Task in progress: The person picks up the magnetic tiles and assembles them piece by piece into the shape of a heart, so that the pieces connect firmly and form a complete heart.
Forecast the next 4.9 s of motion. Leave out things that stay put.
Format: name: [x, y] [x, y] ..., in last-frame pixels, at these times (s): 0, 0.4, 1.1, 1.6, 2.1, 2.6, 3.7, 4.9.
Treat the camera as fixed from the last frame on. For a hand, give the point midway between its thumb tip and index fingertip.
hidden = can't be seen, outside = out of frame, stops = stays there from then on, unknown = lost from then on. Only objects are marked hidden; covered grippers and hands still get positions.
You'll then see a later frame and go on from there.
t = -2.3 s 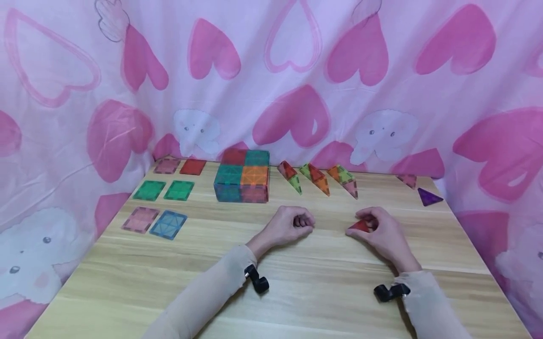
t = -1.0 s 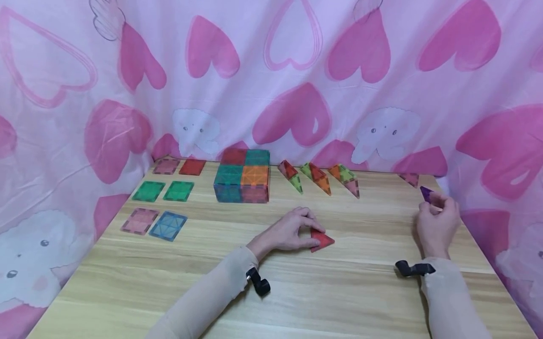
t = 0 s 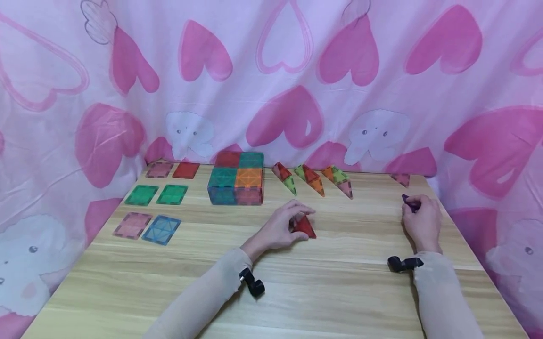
purple triangle tile: [411, 202] [411, 203] [383, 211] [349, 218] [326, 229] [322, 225] stops
right hand: [412, 203] [416, 201] [377, 210] [349, 221] [327, 232] [323, 228] [399, 190] [410, 183]

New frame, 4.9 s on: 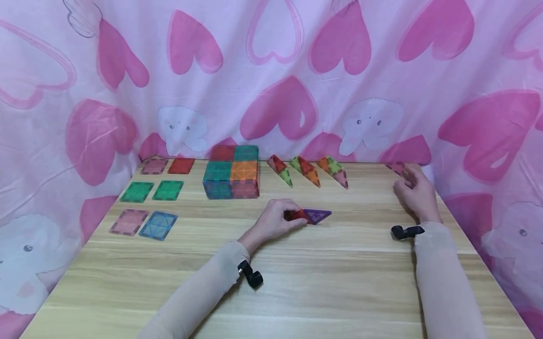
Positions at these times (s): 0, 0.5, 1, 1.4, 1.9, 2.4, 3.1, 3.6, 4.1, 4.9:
red triangle tile: [299, 216] [299, 216] [298, 216] [299, 217] [299, 216] [299, 218] [303, 221] [305, 233] stops
purple triangle tile: [316, 216] [316, 215] [315, 215] [316, 216] [316, 216] [317, 217] [320, 220] [323, 230] stops
pink triangle tile: [396, 169] [393, 179] [390, 185] [390, 187] [371, 205] [336, 221] [339, 224] [339, 234] stops
left hand: [307, 221] [307, 221] [307, 221] [306, 221] [307, 222] [308, 223] [309, 217] [270, 216] [198, 211] [166, 217]
right hand: [404, 173] [395, 183] [391, 181] [391, 186] [371, 207] [334, 224] [336, 227] [338, 238] stops

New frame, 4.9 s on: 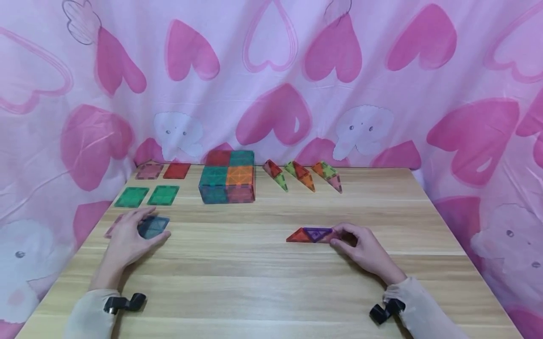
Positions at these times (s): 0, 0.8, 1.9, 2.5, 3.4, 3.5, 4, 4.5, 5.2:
blue square tile: [153, 227] [167, 229] [195, 240] [228, 248] [280, 221] [283, 220] [289, 224] stops
left hand: [161, 222] [163, 223] [206, 237] [235, 246] [284, 223] [287, 222] [293, 225] stops
right hand: [332, 240] [331, 239] [332, 241] [331, 242] [330, 243] [330, 243] [331, 243] [354, 212] [352, 188]

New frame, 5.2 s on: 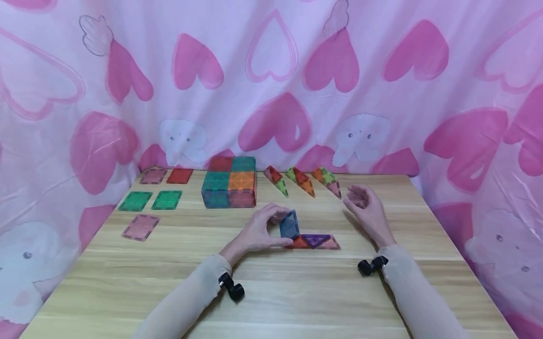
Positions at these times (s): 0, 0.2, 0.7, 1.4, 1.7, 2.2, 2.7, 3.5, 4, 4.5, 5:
orange, green and pink tile trapezoid: [328, 180] [328, 180] [327, 180] [351, 191] [349, 196] [330, 207] [310, 219] stops
left hand: [293, 228] [293, 228] [294, 227] [294, 228] [293, 228] [293, 228] [294, 229] [294, 230] [279, 221] [181, 218] [130, 227]
right hand: [350, 193] [345, 189] [339, 187] [369, 198] [369, 204] [349, 211] [327, 220] [327, 220] [334, 223] [336, 229] [332, 233]

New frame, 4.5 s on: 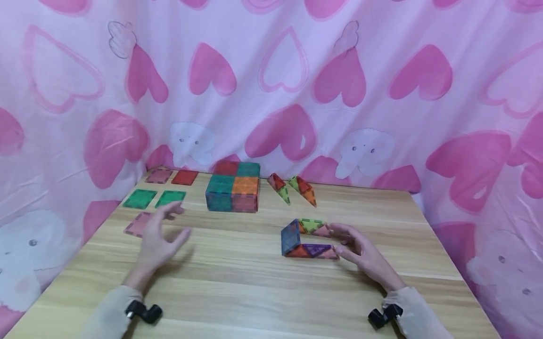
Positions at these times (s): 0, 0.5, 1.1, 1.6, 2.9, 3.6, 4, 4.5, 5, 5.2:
pink square tile: [138, 224] [138, 224] [150, 230] [170, 237] [269, 239] [309, 229] stops
left hand: [184, 217] [133, 223] [142, 236] [165, 242] [268, 245] [307, 231] [310, 231] [309, 230] [279, 224] [248, 216]

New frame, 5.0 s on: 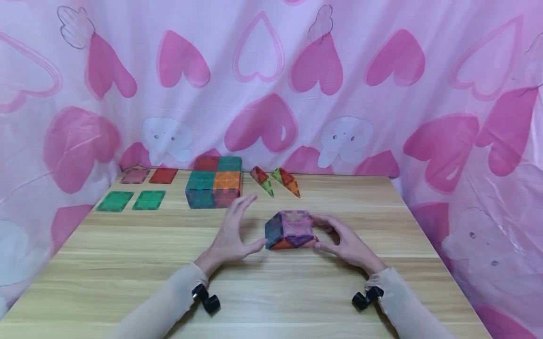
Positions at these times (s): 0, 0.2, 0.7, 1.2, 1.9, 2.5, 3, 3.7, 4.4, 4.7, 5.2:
green square tile: [148, 200] [148, 200] [148, 200] [148, 200] [155, 204] [160, 209] [155, 200] [190, 199] [271, 214] [302, 215] [316, 228]
left hand: [263, 219] [231, 212] [157, 197] [140, 195] [158, 214] [157, 211] [152, 201] [188, 201] [275, 215] [306, 216] [323, 225]

